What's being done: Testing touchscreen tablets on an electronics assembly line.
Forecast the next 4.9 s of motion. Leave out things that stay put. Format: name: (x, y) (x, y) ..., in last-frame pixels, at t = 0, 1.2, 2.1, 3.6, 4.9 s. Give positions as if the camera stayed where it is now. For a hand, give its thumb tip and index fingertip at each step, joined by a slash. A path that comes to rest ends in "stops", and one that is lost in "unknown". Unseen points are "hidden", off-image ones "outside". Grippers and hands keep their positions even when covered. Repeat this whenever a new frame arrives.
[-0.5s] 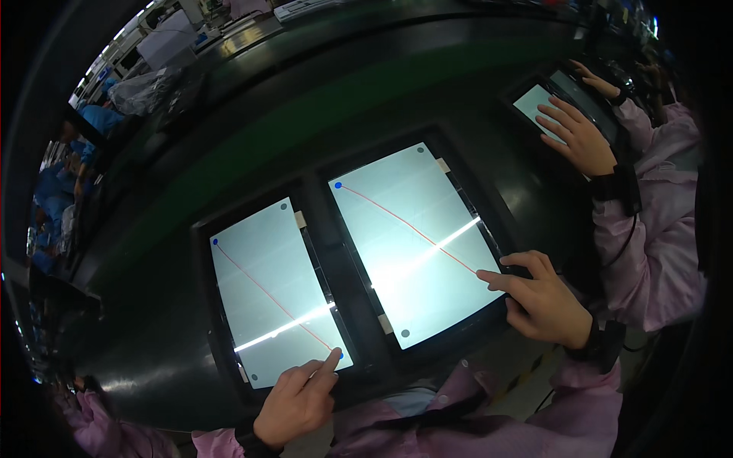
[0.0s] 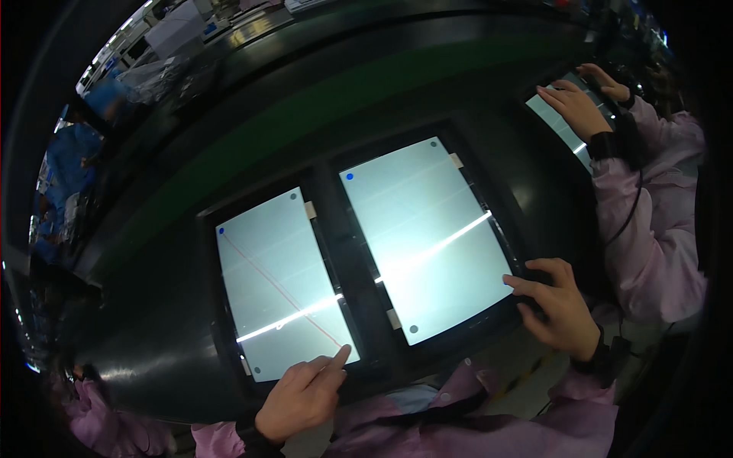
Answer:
left hand: (328, 388)/(336, 370) (232, 273)/(221, 236) (229, 271)/(221, 236) (220, 273)/(214, 240) (271, 231)/(284, 199)
right hand: (524, 308)/(510, 278) (414, 208)/(384, 191) (415, 204)/(381, 180) (526, 312)/(509, 289) (459, 165)/(442, 145)

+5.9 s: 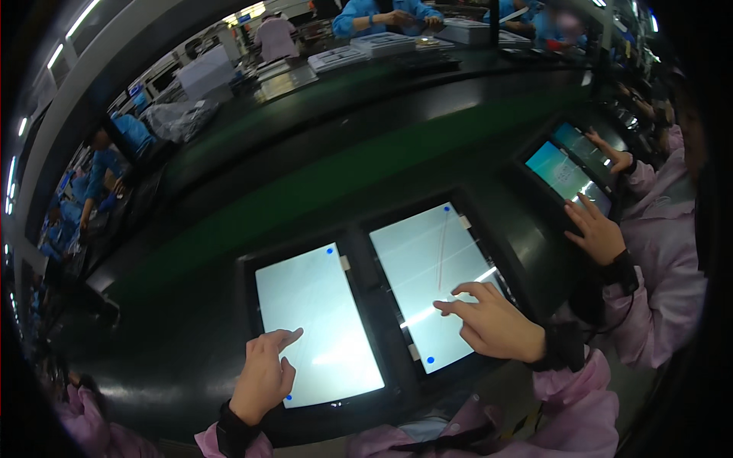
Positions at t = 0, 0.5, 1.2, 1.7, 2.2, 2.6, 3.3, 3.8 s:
left hand: (283, 363)/(286, 335) (278, 390)/(284, 364) (297, 300)/(307, 266) (306, 286)/(318, 253) (293, 353)/(298, 324) (284, 396)/(292, 364) (281, 427)/(290, 394) (282, 428)/(288, 396)
right hand: (465, 327)/(443, 304) (460, 372)/(432, 345) (477, 349)/(466, 340) (475, 349)/(463, 338) (476, 345)/(464, 335) (478, 343)/(468, 333) stops

